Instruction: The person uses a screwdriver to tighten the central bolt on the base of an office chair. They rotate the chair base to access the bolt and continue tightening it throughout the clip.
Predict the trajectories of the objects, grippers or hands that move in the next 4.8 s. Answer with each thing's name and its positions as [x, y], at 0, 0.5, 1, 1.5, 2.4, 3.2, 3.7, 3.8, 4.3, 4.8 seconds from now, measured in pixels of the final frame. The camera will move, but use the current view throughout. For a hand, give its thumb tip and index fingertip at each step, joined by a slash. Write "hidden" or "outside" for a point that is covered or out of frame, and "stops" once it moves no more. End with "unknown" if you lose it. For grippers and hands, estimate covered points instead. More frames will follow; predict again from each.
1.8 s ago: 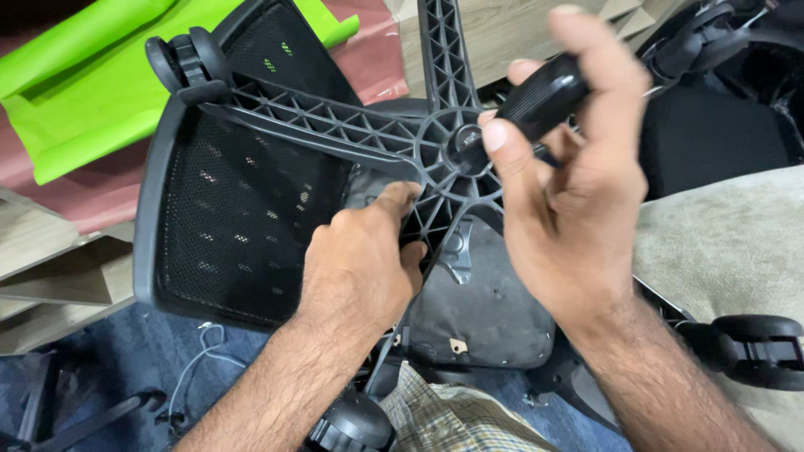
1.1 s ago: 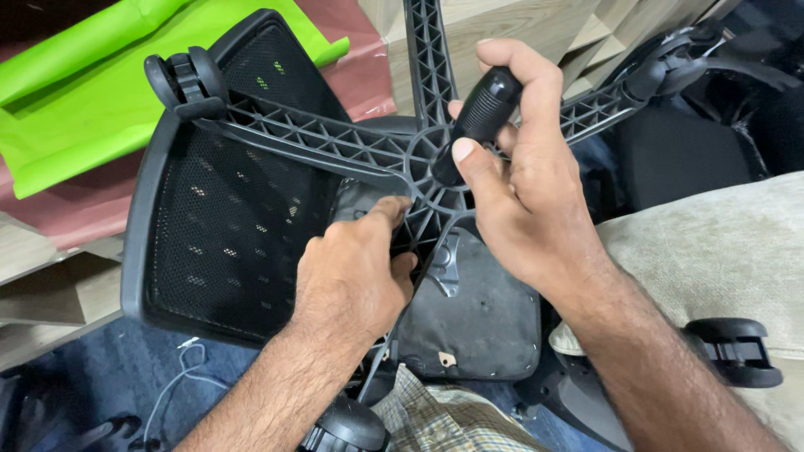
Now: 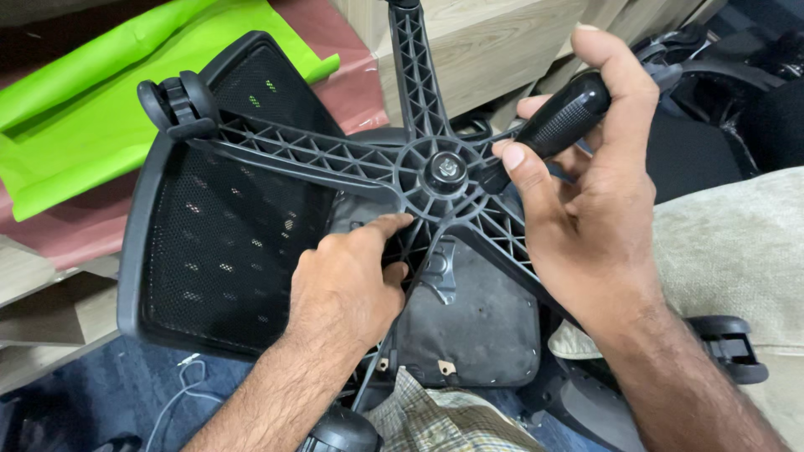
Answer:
black-handled screwdriver: [538, 138] [484, 156] [478, 147] [593, 121] [488, 135] [417, 208] [447, 238] [448, 240] [412, 217] [353, 266]
five-legged chair base with casters: [443, 176] [435, 177] [431, 175] [428, 165] [409, 145] [394, 151] [402, 179] [404, 182] [390, 173] [410, 153]
left hand: [398, 278]/[400, 222] [400, 273]/[404, 217] [397, 267]/[401, 231] [423, 302]/[409, 243] [207, 183]/[171, 107] [290, 385]/[272, 290] [355, 368]/[286, 305] [360, 373]/[287, 310] [355, 372]/[310, 348] [351, 375]/[361, 281]
right hand: [508, 149]/[581, 53] [457, 169]/[487, 97] [447, 169]/[489, 76] [595, 111]/[621, 67] [512, 127]/[560, 82] [383, 211]/[414, 175] [431, 251]/[454, 193] [427, 257]/[451, 197] [386, 244]/[407, 204] [325, 279]/[355, 175]

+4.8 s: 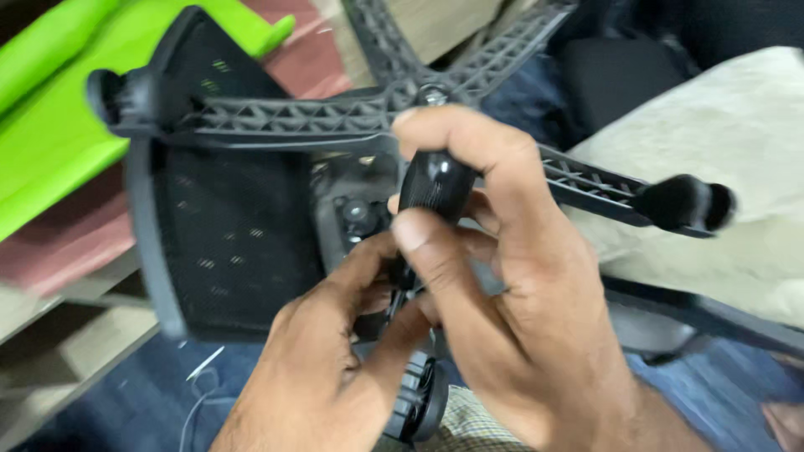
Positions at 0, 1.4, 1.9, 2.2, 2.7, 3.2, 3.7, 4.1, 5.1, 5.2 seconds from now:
black-handled screwdriver: [427, 207] [374, 255] [376, 260] [402, 256] [404, 272] [396, 278] [388, 274] [372, 276] [393, 250] [385, 249]
five-legged chair base with casters: [430, 100] [356, 112] [395, 111] [405, 111] [412, 114] [416, 112] [416, 110] [406, 110] stops
left hand: [421, 321]/[401, 238] [382, 305]/[364, 226] [406, 310]/[394, 249] [387, 332]/[414, 256] [402, 334]/[406, 276] [413, 335]/[402, 277] [401, 329]/[398, 282] [391, 323]/[390, 264] [400, 326]/[381, 305] [390, 324]/[379, 312]
right hand: [401, 226]/[412, 118] [353, 290]/[368, 195] [333, 313]/[369, 191] [382, 299]/[393, 182] [386, 309]/[392, 205] [366, 315]/[379, 218] [362, 324]/[371, 218] [355, 318]/[360, 216] [369, 290]/[398, 176] [345, 277]/[377, 180]

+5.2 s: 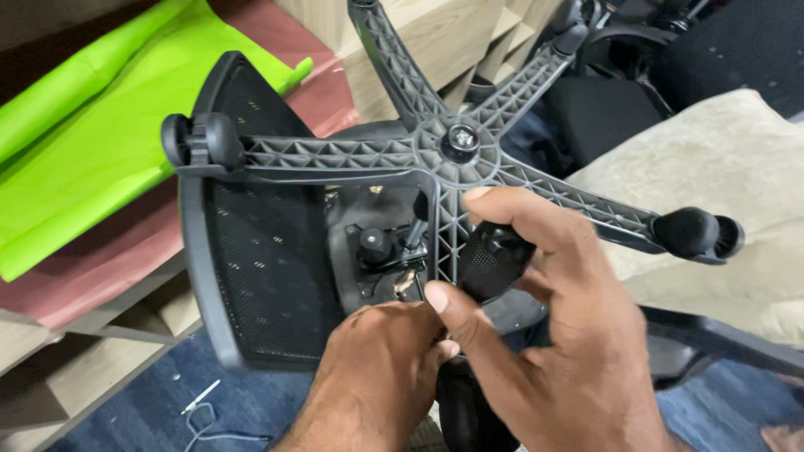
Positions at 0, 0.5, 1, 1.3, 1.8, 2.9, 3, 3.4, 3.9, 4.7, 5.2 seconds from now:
black-handled screwdriver: [487, 269] [501, 256] [516, 254] [509, 262] [591, 234] [570, 257] [562, 262] [546, 265] [594, 265] [565, 298] [565, 261]
five-legged chair base with casters: [457, 151] [467, 148] [476, 153] [474, 149] [479, 154] [478, 154] [479, 154] [472, 155] [473, 153] [473, 158] [479, 156]
left hand: [445, 344]/[433, 333] [450, 347]/[437, 335] [458, 337]/[449, 323] [460, 340]/[453, 308] [448, 360]/[465, 316] [480, 354]/[483, 328] [479, 355]/[482, 326] [467, 352]/[472, 313] [476, 355]/[475, 338] [460, 361]/[472, 349] [463, 354]/[474, 333]
right hand: [444, 296]/[482, 207] [451, 294]/[497, 167] [477, 290]/[517, 181] [492, 303]/[512, 178] [549, 270]/[661, 137] [535, 294]/[613, 179] [530, 297]/[603, 184] [523, 306]/[576, 200] [553, 305]/[638, 185] [536, 342]/[589, 226] [537, 276]/[569, 174]

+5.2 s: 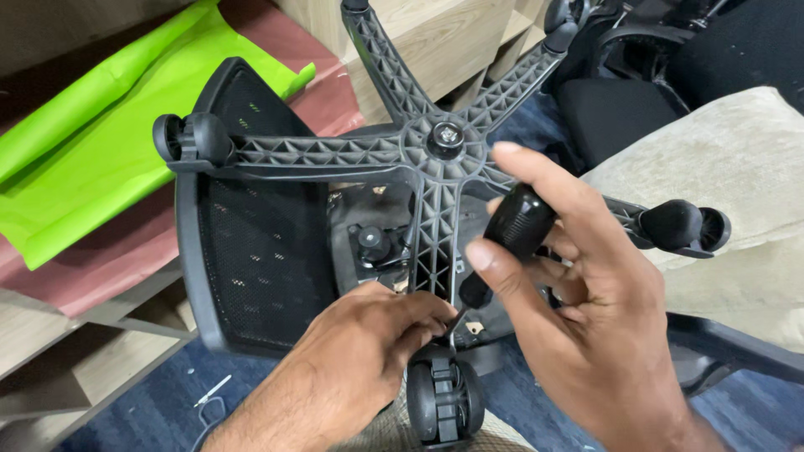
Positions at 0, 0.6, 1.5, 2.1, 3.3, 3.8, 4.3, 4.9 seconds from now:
black-handled screwdriver: [507, 241] [535, 238] [507, 245] [487, 232] [542, 212] [568, 178] [516, 188] [519, 193]
five-legged chair base with casters: [443, 147] [461, 151] [444, 156] [428, 150] [472, 136] [480, 143] [475, 142] [473, 142]
left hand: [426, 339]/[440, 320] [397, 400]/[454, 303] [473, 366]/[427, 293] [467, 340]/[439, 304] [500, 342]/[462, 292] [491, 335]/[462, 282] [496, 337]/[461, 273] [493, 326]/[455, 269]
right hand: [482, 257]/[509, 156] [519, 272]/[560, 158] [470, 271]/[515, 177] [463, 259]/[502, 150] [522, 234]/[542, 123] [528, 215]/[610, 79] [501, 210]/[510, 115] [499, 204]/[509, 110]

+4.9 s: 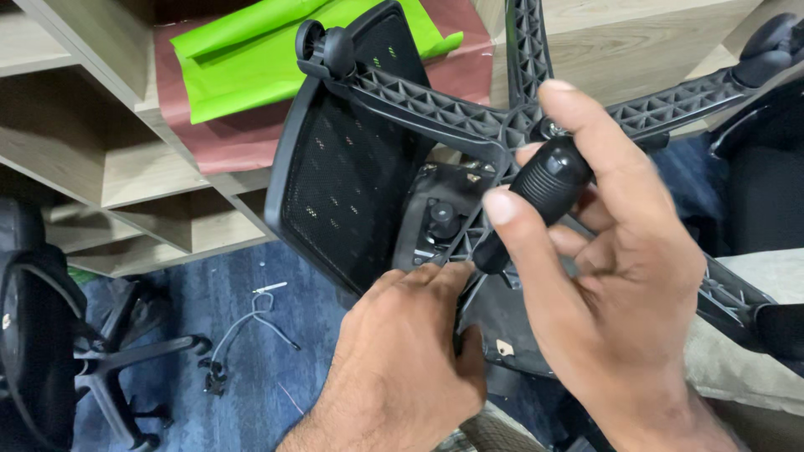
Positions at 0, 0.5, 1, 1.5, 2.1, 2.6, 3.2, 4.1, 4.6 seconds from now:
black-handled screwdriver: [534, 198] [520, 229] [540, 246] [534, 227] [517, 255] [515, 261] [457, 204] [486, 212] [562, 257]
five-legged chair base with casters: [535, 138] [534, 139] [533, 137] [535, 139] [529, 141] [507, 130] [504, 130] [499, 122] [533, 140]
left hand: [467, 338]/[460, 265] [460, 342]/[451, 275] [454, 337]/[458, 266] [465, 342]/[461, 278] [463, 336]/[452, 290] [467, 354]/[453, 288] [452, 351]/[449, 289] [437, 340]/[443, 291] [468, 352]/[451, 287]
right hand: [505, 201]/[561, 98] [478, 237]/[547, 156] [489, 261]/[577, 189] [530, 229]/[576, 150] [495, 247]/[511, 171] [528, 213]/[545, 232] [512, 104]/[510, 93] [466, 198]/[517, 150] [477, 246]/[512, 227]

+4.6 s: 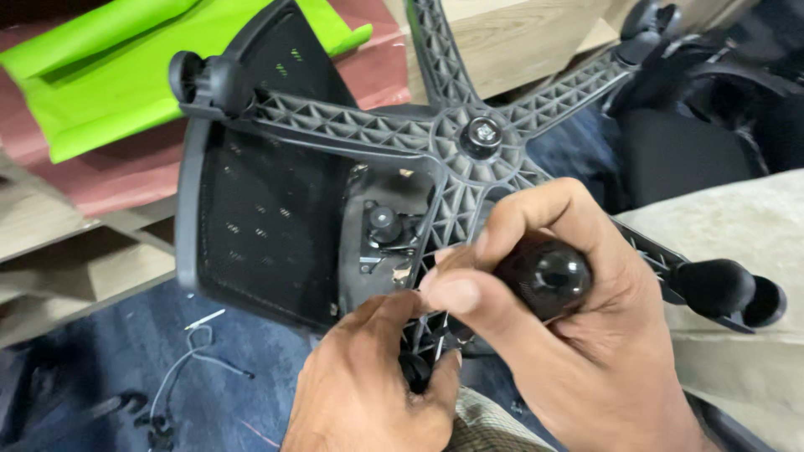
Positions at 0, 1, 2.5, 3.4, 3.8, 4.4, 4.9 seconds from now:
black-handled screwdriver: [538, 279] [608, 236] [445, 261] [457, 287] [419, 307] [403, 287] [460, 276]
five-legged chair base with casters: [476, 144] [482, 143] [462, 136] [472, 142] [467, 151] [456, 143] [488, 147]
left hand: [449, 364]/[419, 300] [450, 348]/[411, 314] [417, 404]/[405, 291] [414, 337]/[443, 257] [411, 342]/[432, 256] [385, 339]/[414, 256] [435, 317]/[431, 261]
right hand: [453, 277]/[486, 255] [543, 247]/[642, 152] [408, 279]/[416, 182] [444, 308]/[425, 188] [390, 318]/[383, 243] [373, 299]/[358, 223] [424, 305]/[441, 200]

